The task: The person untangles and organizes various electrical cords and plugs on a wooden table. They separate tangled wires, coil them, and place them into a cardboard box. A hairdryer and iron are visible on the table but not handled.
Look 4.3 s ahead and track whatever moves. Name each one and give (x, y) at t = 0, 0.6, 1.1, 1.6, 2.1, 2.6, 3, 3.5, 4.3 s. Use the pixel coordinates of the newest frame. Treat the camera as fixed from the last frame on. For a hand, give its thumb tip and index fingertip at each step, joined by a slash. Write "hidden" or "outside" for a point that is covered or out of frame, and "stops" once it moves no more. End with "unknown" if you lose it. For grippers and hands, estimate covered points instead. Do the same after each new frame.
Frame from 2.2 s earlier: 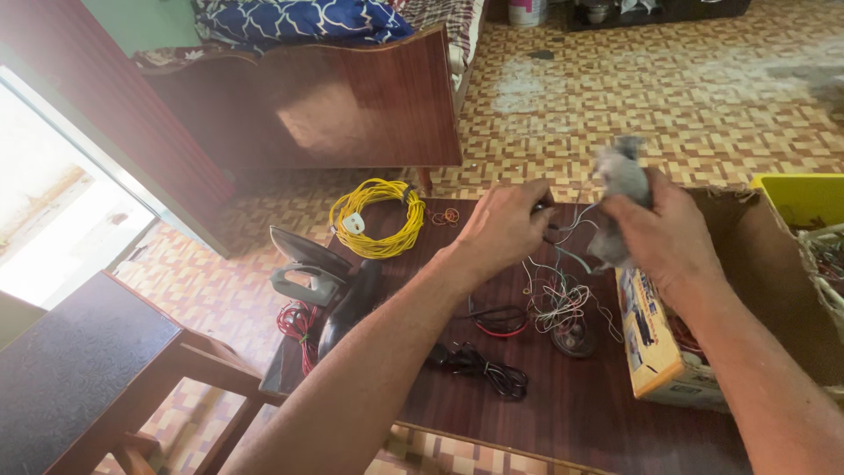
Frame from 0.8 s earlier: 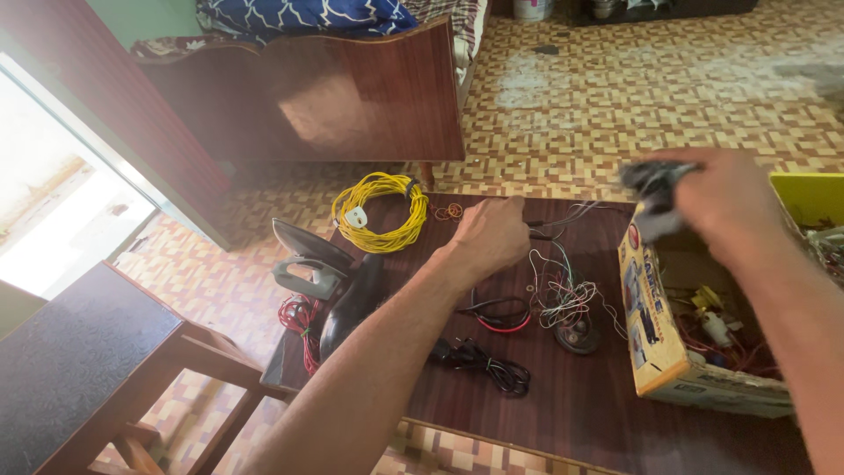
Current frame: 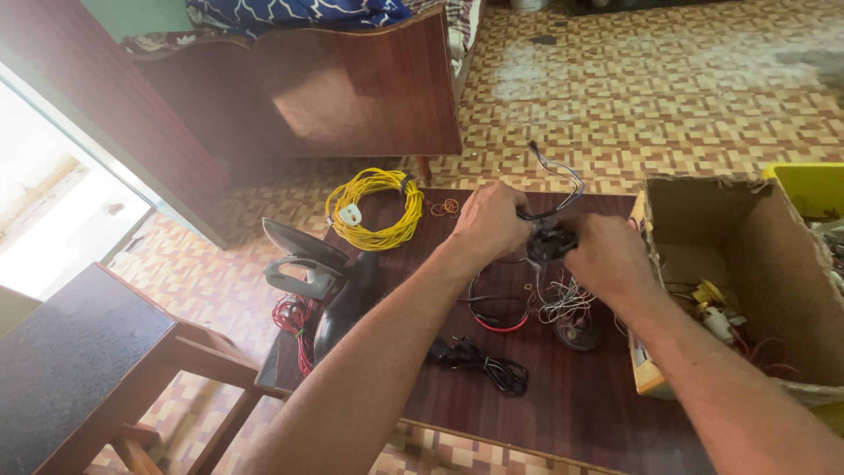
grey cloth rag: (553, 241) (572, 243) (565, 304) (570, 298) (578, 302) (555, 307) (578, 256) (579, 253) (560, 271)
tangled bundle of thin white and grey wires: (559, 293) (557, 289) (546, 268) (556, 269) (544, 259) (527, 274) (536, 288) (546, 280) (548, 262)
left hand: (531, 225)/(522, 216) (509, 240)/(517, 200) (541, 296)/(519, 266) (526, 316)/(531, 299) (521, 241)/(508, 246) (517, 273)/(504, 264) (538, 251)/(526, 258) (552, 300)/(542, 265) (539, 282)/(554, 270)
right hand: (572, 249)/(561, 229) (594, 260)/(598, 219) (579, 324)/(609, 295) (558, 304)/(576, 291) (569, 307)/(580, 297) (561, 326)/(570, 285) (575, 281)/(604, 257) (590, 268)/(596, 231) (559, 296)/(553, 270)

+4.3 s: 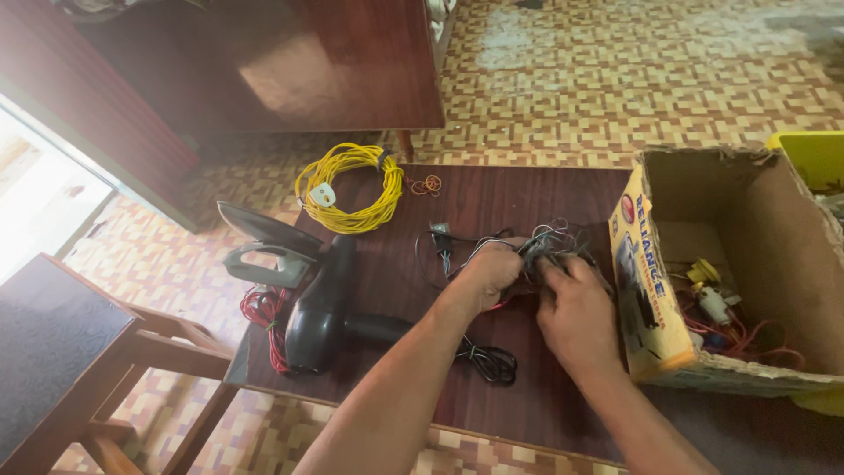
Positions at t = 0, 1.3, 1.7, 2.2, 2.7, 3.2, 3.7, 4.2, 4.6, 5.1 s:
grey cloth rag: (554, 256) (563, 213) (532, 252) (543, 249) (563, 254) (548, 224) (539, 199) (533, 224) (563, 222) (563, 222)
tangled bundle of thin white and grey wires: (541, 245) (551, 264) (524, 288) (527, 287) (549, 279) (558, 281) (547, 275) (544, 274) (517, 278) (532, 284)
left hand: (531, 267)/(547, 254) (532, 308)/(562, 278) (523, 314)/(536, 301) (522, 308)/(525, 301) (529, 302)/(542, 293) (547, 294)/(537, 287) (533, 265)/(522, 264) (542, 237)/(523, 254) (519, 206)/(534, 235) (510, 227)/(536, 245)
right hand: (553, 284)/(547, 255) (585, 233)/(582, 209) (560, 266)/(543, 250) (559, 262)/(552, 255) (594, 262)/(586, 233) (584, 220)/(572, 196) (572, 190)/(560, 174) (562, 219)/(542, 199) (516, 273)/(504, 214) (539, 244)/(543, 227)

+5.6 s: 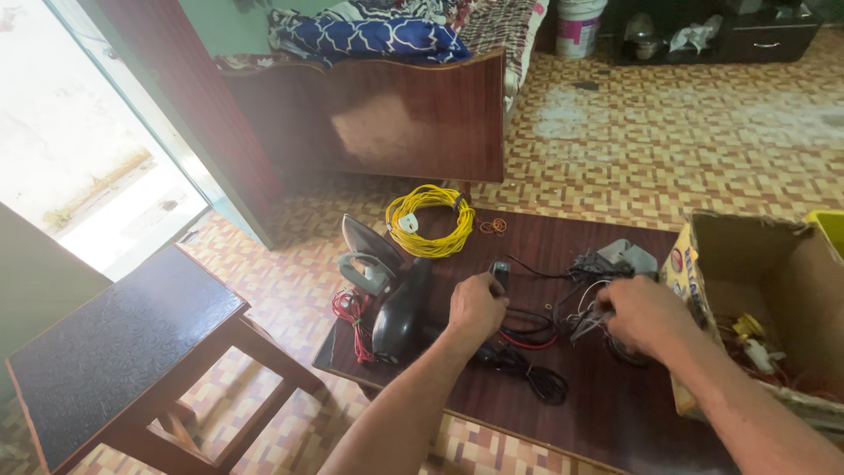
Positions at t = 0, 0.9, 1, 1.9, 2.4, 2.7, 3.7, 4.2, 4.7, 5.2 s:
tangled bundle of thin white and grey wires: (591, 311) (546, 273) (548, 273) (571, 275) stops
black and red wire harness with connector: (514, 306) (505, 291) (507, 287) (535, 272) (540, 269) (539, 272) (553, 267) (523, 256) (508, 289) (487, 270)
left hand: (505, 297)/(500, 291) (508, 287)/(488, 278) (511, 283)/(492, 276) (532, 284)/(528, 259) (534, 247)/(523, 240) (529, 233)/(530, 238) (477, 267)/(465, 254) (502, 248)/(513, 222) (499, 288)/(497, 269) (551, 314)/(551, 287)
right hand: (617, 318)/(600, 307) (572, 326)/(545, 280) (578, 320)/(544, 276) (538, 266)/(556, 243) (551, 242)/(564, 222) (546, 253)/(577, 217) (587, 226)/(599, 212) (555, 241)/(565, 222) (618, 337)/(637, 302) (611, 358)/(635, 295)

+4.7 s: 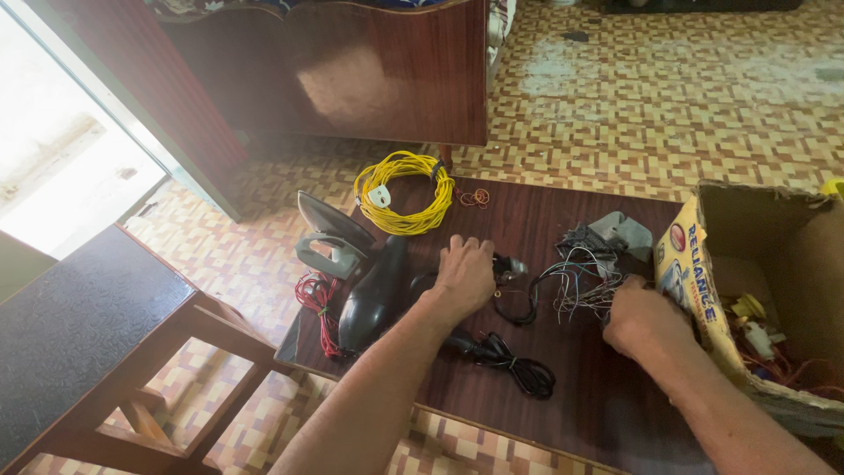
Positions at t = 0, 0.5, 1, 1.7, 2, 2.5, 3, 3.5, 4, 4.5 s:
grey cloth rag: (608, 240) (608, 240) (608, 240) (608, 240) (620, 236) (613, 248) (598, 265) (605, 265) (612, 270) (586, 262)
tangled bundle of thin white and grey wires: (583, 285) (596, 294) (618, 327) (635, 289) (625, 294) (627, 291) (633, 299) (630, 282) (624, 283) (606, 275)
black and red wire harness with connector: (498, 274) (478, 255) stops
left hand: (488, 274)/(486, 252) (546, 303)/(546, 273) (545, 287)/(553, 277) (599, 340)/(590, 257) (588, 319)/(577, 289) (574, 309)/(573, 290) (574, 313)/(579, 303) (579, 274)/(571, 298) (578, 278)/(587, 294) (568, 295)/(574, 288)
right hand: (619, 327)/(641, 287) (612, 353)/(641, 282) (615, 361)/(652, 301) (633, 278)/(625, 272) (632, 278)/(623, 276) (641, 284)/(632, 277) (624, 287)/(615, 272) (613, 289)/(619, 281) (567, 299)/(590, 291) (605, 281)/(599, 249)

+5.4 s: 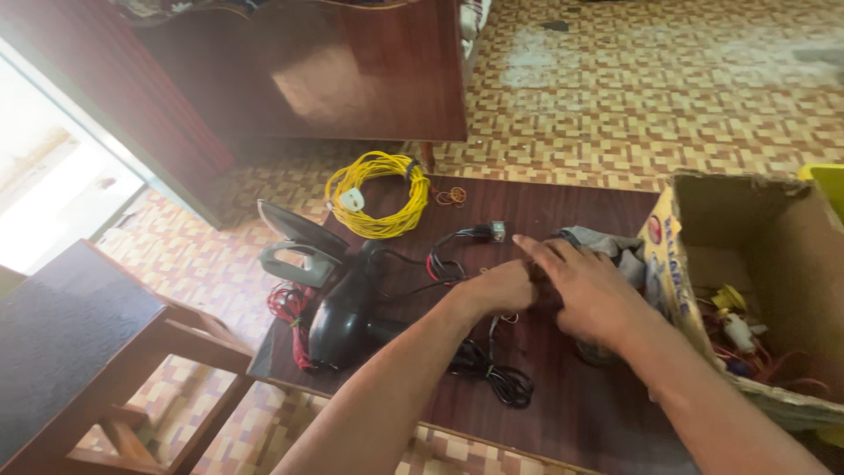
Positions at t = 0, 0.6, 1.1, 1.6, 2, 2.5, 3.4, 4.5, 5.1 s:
grey cloth rag: (604, 249) (578, 260) stops
tangled bundle of thin white and grey wires: (527, 297) (530, 293) (528, 286) (520, 278) (532, 272) (525, 274) (541, 265) (582, 250) (576, 252)
left hand: (544, 289)/(550, 284) (542, 290)/(533, 288) (539, 274)/(525, 239) (535, 298)/(512, 296) (536, 300)/(531, 305) (556, 297)/(528, 276) (474, 289)/(473, 272) (417, 258)/(421, 237) (514, 305)/(506, 285)
right hand: (572, 309)/(516, 231) (581, 304)/(567, 281) (556, 295)/(553, 271) (545, 276)/(543, 263) (545, 269)/(551, 269) (531, 266)/(532, 294) (540, 263)/(549, 283) (606, 235)/(590, 246) (587, 237)/(573, 255)

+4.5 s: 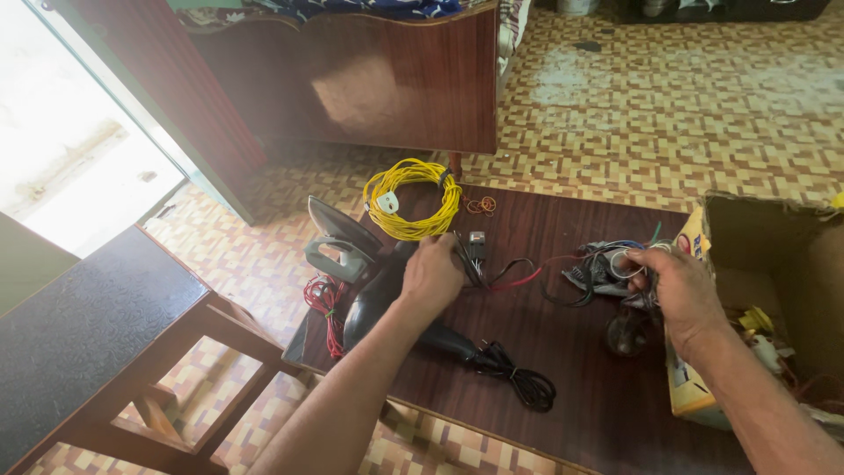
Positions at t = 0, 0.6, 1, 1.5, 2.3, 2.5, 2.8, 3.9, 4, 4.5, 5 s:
tangled bundle of thin white and grey wires: (613, 264) (607, 265) (596, 269) (569, 282) (578, 275) (579, 269) (579, 276) (575, 273) (576, 274) (565, 274) (576, 266)
black and red wire harness with connector: (480, 265) (484, 265) (506, 252) (509, 250) (446, 239) (447, 242) (502, 309) stops
left hand: (451, 262)/(456, 243) (545, 312)/(536, 293) (524, 243)/(512, 248) (510, 172)/(517, 171) (414, 176)/(422, 192) (428, 190)/(420, 198) (534, 262)/(563, 224) (491, 214)/(492, 223) (474, 207)/(473, 212) (481, 206)/(478, 209) (475, 212)/(476, 220)
right hand: (638, 251)/(622, 260) (619, 252)/(604, 269) (605, 263)/(589, 270) (559, 308)/(573, 281) (580, 301)/(592, 282) (587, 294)/(587, 289) (588, 296)/(590, 299) (600, 280)/(597, 268) (597, 279)/(596, 279) (570, 311)/(583, 258) (579, 276)/(589, 269)

